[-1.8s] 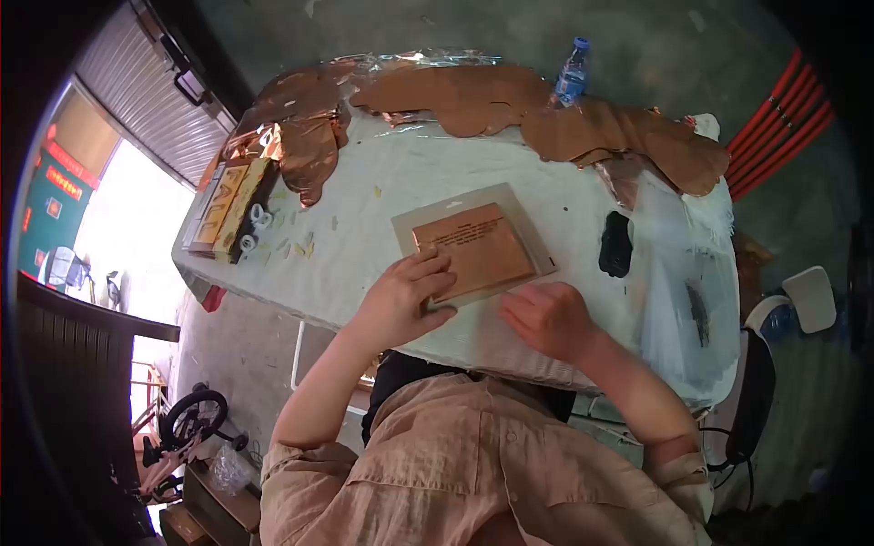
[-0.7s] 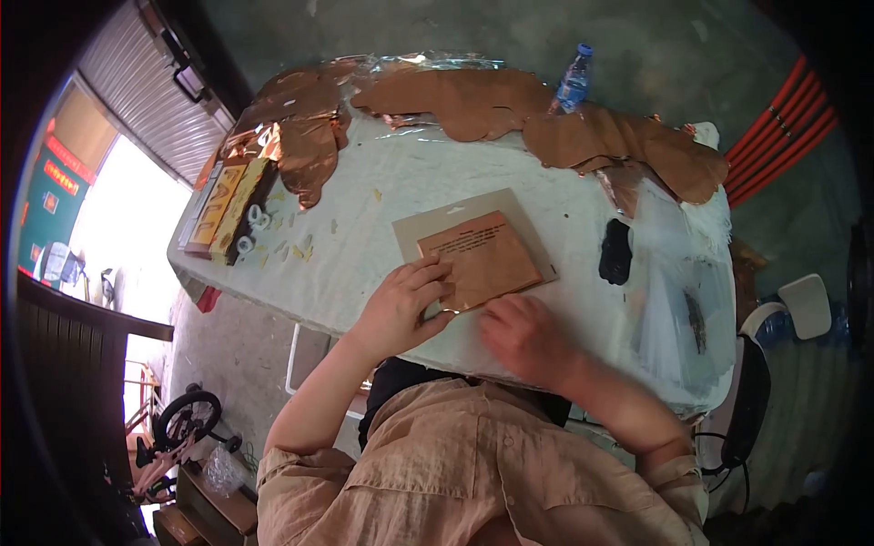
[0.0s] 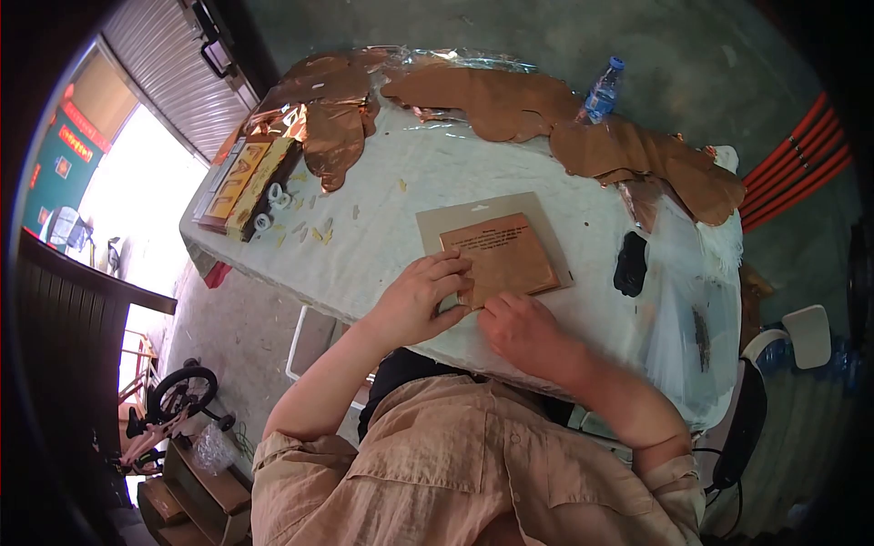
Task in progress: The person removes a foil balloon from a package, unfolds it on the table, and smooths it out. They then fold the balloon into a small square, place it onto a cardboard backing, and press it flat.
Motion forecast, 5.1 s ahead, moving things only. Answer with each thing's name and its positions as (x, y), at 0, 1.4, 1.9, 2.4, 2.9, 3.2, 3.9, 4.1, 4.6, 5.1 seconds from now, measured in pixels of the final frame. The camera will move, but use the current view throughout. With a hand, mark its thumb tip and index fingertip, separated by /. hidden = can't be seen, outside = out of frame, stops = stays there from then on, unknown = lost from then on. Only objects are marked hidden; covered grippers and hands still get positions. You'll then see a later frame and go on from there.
flat package with copper foil balloon and cardboard backing: (494, 253) (503, 260) (496, 273) (492, 275) (487, 277) (487, 283) (490, 253) (492, 256) (369, 303) (337, 389)
left hand: (461, 309)/(466, 287) (458, 325)/(470, 303) (452, 346)/(455, 339) (447, 319)/(449, 313) (423, 328)/(406, 304) (429, 343)/(414, 310) (409, 307)/(397, 275) (408, 310)/(400, 281) (308, 317)/(318, 299) (308, 392)/(310, 388)
right hand: (496, 334)/(496, 329) (616, 358)/(627, 364) (570, 351)/(570, 328) (556, 302)/(562, 305) (558, 300)/(564, 291) (561, 295)/(565, 289) (558, 313)/(553, 287) (557, 316)/(549, 290) (548, 319)/(549, 301) (562, 292)/(560, 291)

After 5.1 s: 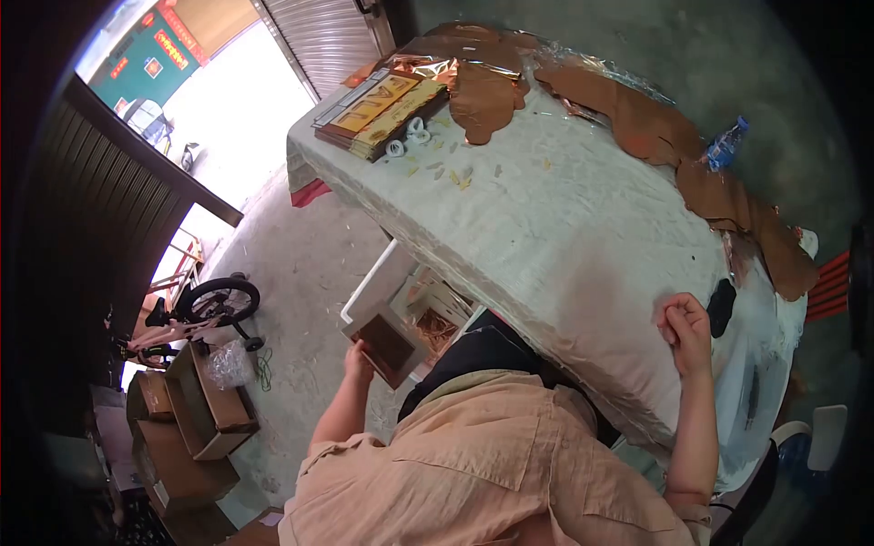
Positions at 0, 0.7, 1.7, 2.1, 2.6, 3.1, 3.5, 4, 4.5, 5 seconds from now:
flat package with copper foil balloon and cardboard backing: (391, 345) (438, 325) (429, 316) stops
copper foil letter A balloon: (481, 79) (481, 79) (486, 72) (486, 73) (476, 70) (474, 67) (461, 44) outside (596, 201) (555, 237)
left hand: (361, 339)/(363, 337) (426, 307)/(428, 304) (467, 117)/(466, 118) (459, 68)/(445, 73) (420, 51)/(428, 59) (447, 30)/(441, 28) outside outside (620, 346)/(647, 336) (617, 418)/(655, 397)
right hand: (668, 308)/(667, 307) (666, 310)/(665, 307) (650, 314)/(653, 311) (651, 314)/(654, 312) (650, 311)/(653, 310) (651, 309)/(653, 308) (649, 310)/(652, 308) (649, 309)/(652, 309) (712, 289)/(723, 272) (609, 255)/(616, 227)

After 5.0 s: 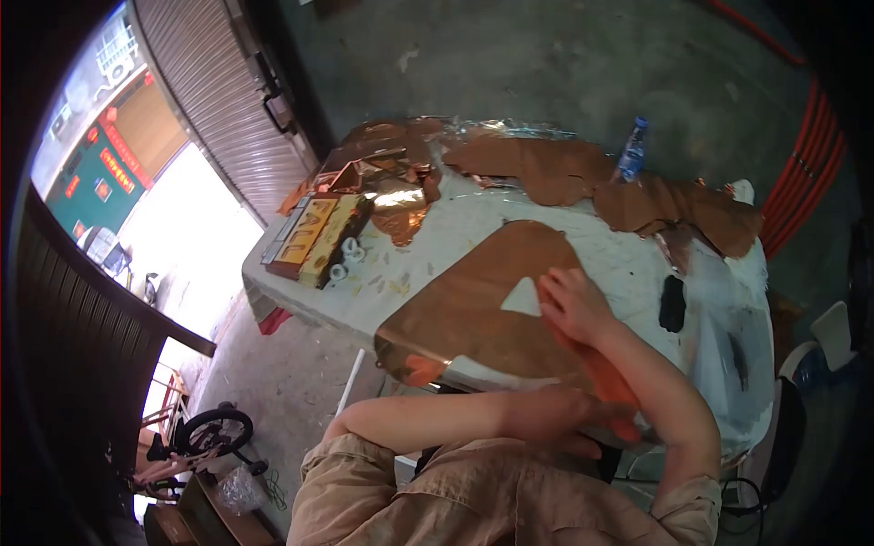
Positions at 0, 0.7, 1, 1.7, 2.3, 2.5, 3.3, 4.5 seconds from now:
copper foil letter A balloon: (494, 311) (520, 292) (515, 293) (516, 292) (515, 297) (514, 298) (528, 296) (451, 327)
copper foil letter L balloon: (535, 162) (535, 162) (535, 158) (539, 161) (533, 159) (534, 164) (586, 134) (551, 288)
left hand: (593, 445)/(623, 414) (497, 266)/(503, 249) (497, 264)/(504, 243) (498, 265)/(504, 244) (498, 265)/(504, 243) (498, 265)/(505, 244) (499, 264)/(505, 244) (500, 292)/(502, 258)
right hand: (547, 309)/(547, 281) (539, 213)/(542, 205) (484, 178)/(487, 173) (489, 163)/(493, 161) (473, 167)/(475, 165) (475, 167)/(475, 161) (569, 42)/(574, 27) (532, 399)/(521, 386)

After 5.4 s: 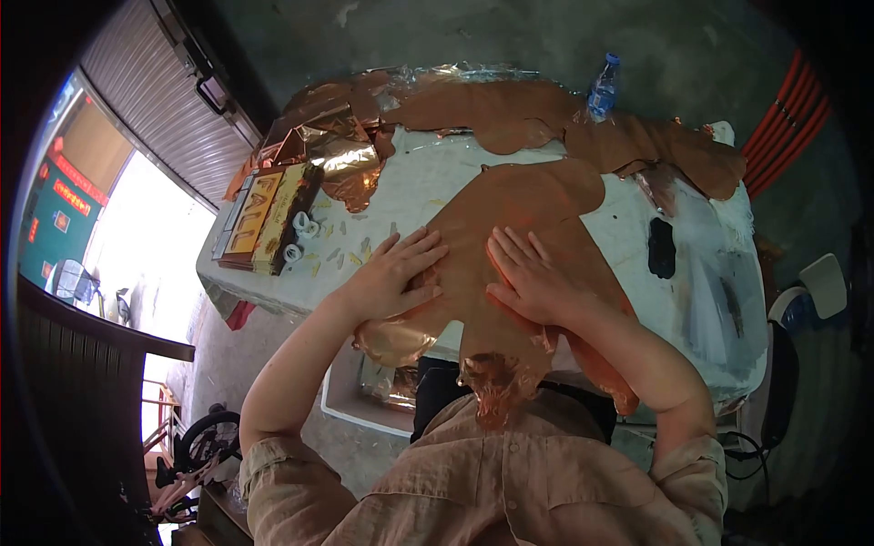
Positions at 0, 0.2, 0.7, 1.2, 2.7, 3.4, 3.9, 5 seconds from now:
copper foil letter L balloon: (508, 259) (504, 258) (506, 252) (513, 247) (522, 244) stops
left hand: (434, 292)/(444, 245) (427, 299)/(442, 248) (474, 230)/(477, 217) (491, 223)/(486, 206) stops
right hand: (492, 288)/(494, 238) (489, 288)/(493, 239) (485, 291)/(489, 241) (487, 292)/(492, 240) (577, 143)/(583, 147) (581, 129)/(586, 139) (572, 144)/(577, 143) (569, 136)/(575, 128)

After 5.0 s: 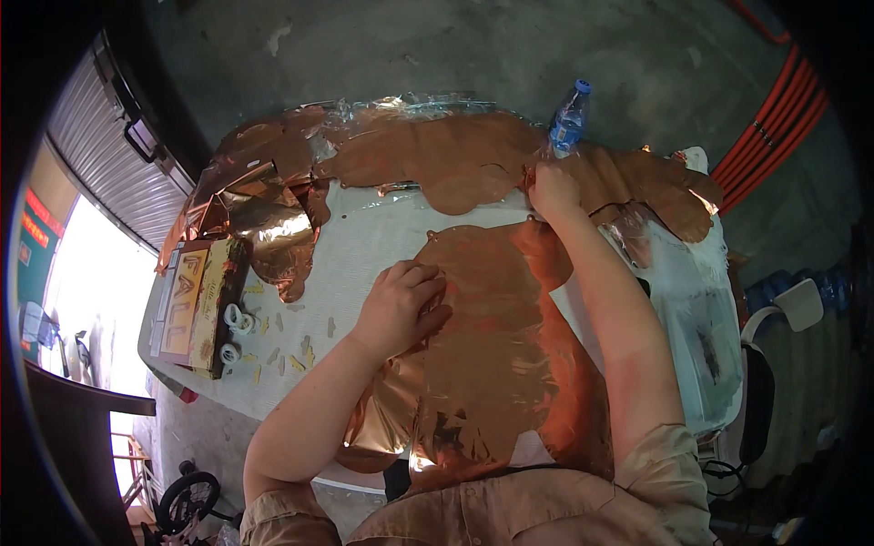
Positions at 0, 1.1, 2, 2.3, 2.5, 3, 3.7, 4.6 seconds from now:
copper foil letter L balloon: (482, 328) (480, 327) (486, 336) (483, 339) (458, 385) hidden hidden hidden
copper foil letter L balloon: (628, 182) (629, 180) (726, 101) (698, 142) (554, 354) (499, 374) (485, 347) (469, 352)
left hand: (442, 312)/(442, 282) (443, 311)/(442, 282) (440, 310)/(441, 286) (440, 308)/(440, 286) (439, 308)/(439, 286) (433, 308)/(439, 283) (437, 308)/(441, 285) (420, 302)/(427, 281)
right hand: (533, 181)/(539, 171) (551, 193)/(559, 193) unknown

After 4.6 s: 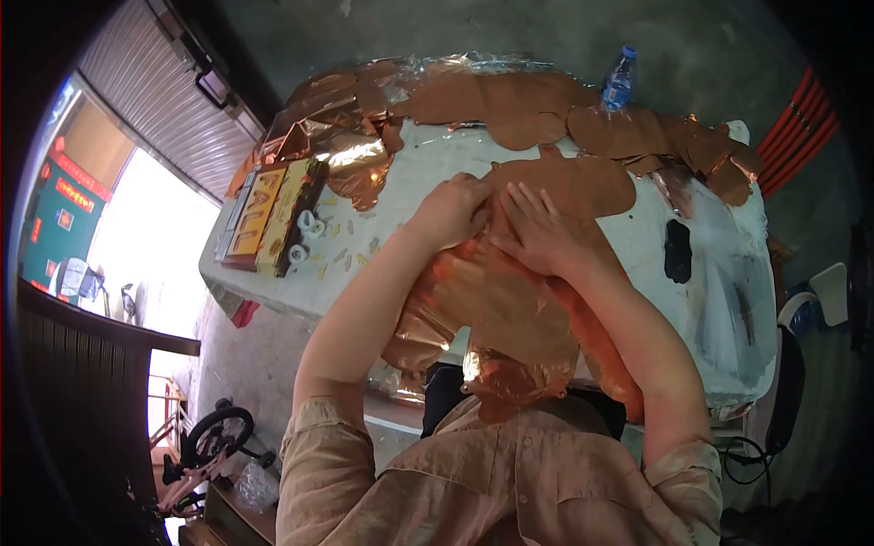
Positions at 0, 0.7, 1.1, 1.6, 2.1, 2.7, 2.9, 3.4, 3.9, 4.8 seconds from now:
copper foil letter A balloon: (425, 321) (425, 321) (425, 321) (425, 321) (425, 321) (425, 321) (425, 321) (454, 307) (447, 290) (459, 291)
copper foil letter L balloon: (523, 266) (523, 271) (532, 261) (529, 255) (525, 261) (533, 261) (533, 256) (543, 252) (538, 263) (551, 266)
left hand: (482, 215)/(489, 197) (462, 323)/(474, 308) (463, 321)/(474, 307) (485, 222)/(490, 216) (493, 196)/(497, 184) (494, 195)/(499, 186) (491, 186)/(497, 177) (546, 208)/(548, 205) (553, 211)/(557, 200) (556, 215)/(562, 196)

